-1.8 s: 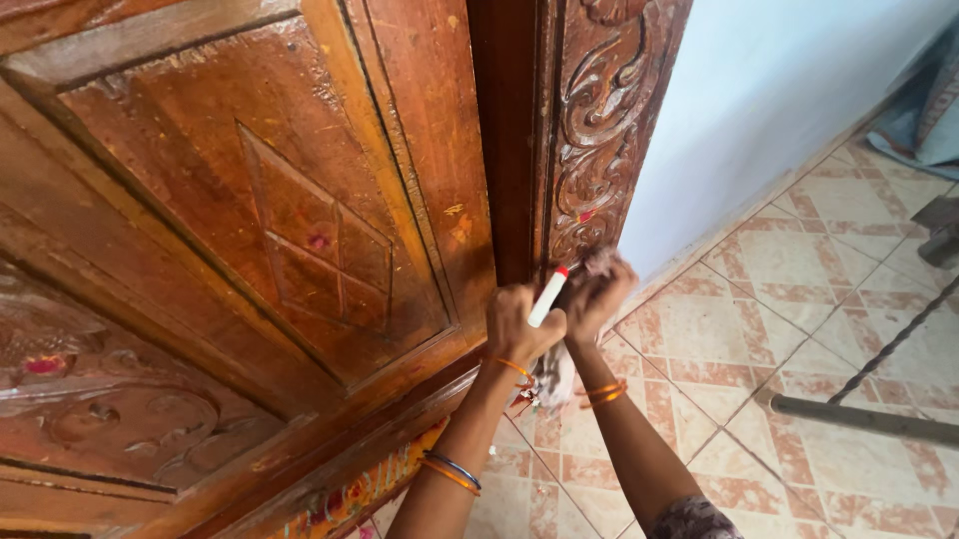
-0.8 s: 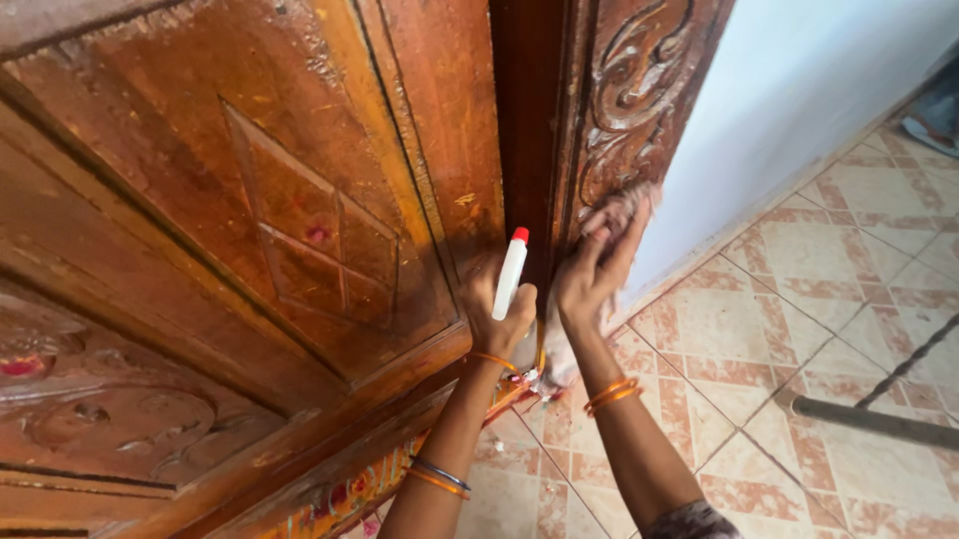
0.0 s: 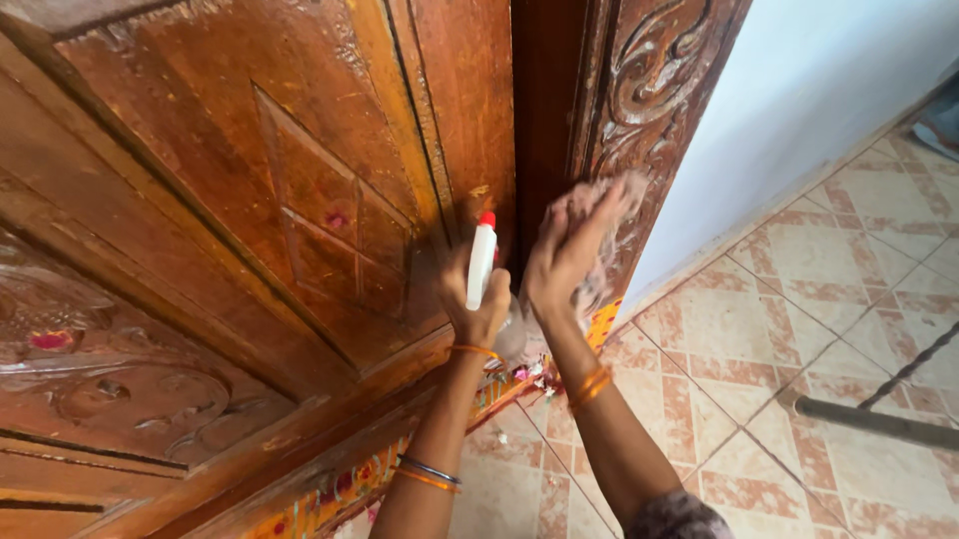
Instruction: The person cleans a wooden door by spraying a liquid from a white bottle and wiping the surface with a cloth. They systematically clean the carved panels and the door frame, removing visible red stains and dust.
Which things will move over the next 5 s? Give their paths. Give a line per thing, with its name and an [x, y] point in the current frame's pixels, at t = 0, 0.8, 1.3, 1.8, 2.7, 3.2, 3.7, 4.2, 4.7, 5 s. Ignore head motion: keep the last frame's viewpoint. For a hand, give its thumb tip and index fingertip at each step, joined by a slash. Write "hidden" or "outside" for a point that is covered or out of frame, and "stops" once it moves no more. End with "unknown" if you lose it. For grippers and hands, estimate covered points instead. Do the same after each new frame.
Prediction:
spray bottle with white head and red nozzle: [491, 290] [479, 291] [474, 284] [488, 255] [527, 168] [597, 24] hidden hidden hidden hidden
pinkish-brown cloth: [587, 252] [570, 208] [574, 265] [580, 251] [632, 131] [671, 148] outside outside hidden hidden
left hand: [496, 272]/[492, 256] [482, 270]/[480, 253] [479, 263]/[476, 239] [496, 231]/[496, 203] [542, 129]/[541, 115] outside unknown
right hand: [562, 217]/[619, 191] [555, 176]/[580, 132] [561, 218]/[583, 176] [562, 211]/[582, 179] [616, 59]/outside [642, 102]/[664, 24] outside unknown

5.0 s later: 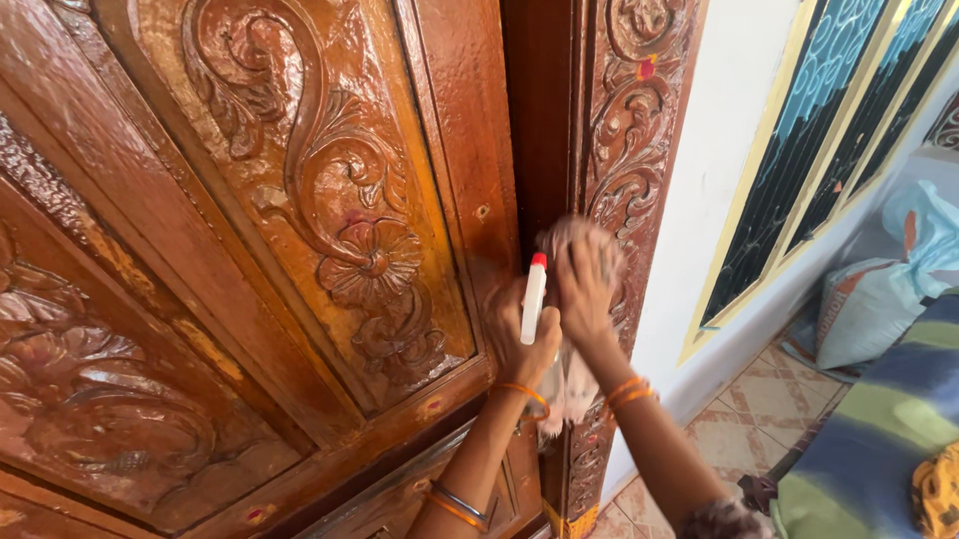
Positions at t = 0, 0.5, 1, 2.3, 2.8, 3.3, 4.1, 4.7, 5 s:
spray bottle with white head and red nozzle: [536, 329] [532, 327] [543, 316] [499, 226] [503, 196] [507, 162] [467, 267] [272, 359] [45, 466]
pinkish-brown cloth: [575, 314] [581, 323] [594, 258] [549, 184] [574, 188] [591, 168] [524, 293] [345, 320] [151, 402]
left hand: [541, 308]/[538, 291] [537, 307]/[536, 290] [544, 292]/[546, 274] [503, 192]/[502, 172] [509, 149]/[508, 139] [511, 113]/[510, 90] [469, 227]/[467, 206] [258, 320]/[260, 304] [20, 421]/[17, 400]
right hand: [558, 273]/[560, 240] [567, 281]/[577, 250] [574, 207]/[572, 170] [501, 93]/[499, 36] [524, 86]/[525, 34] [523, 19]/outside [529, 206]/[516, 171] [325, 228]/[341, 207] [125, 314]/[128, 270]

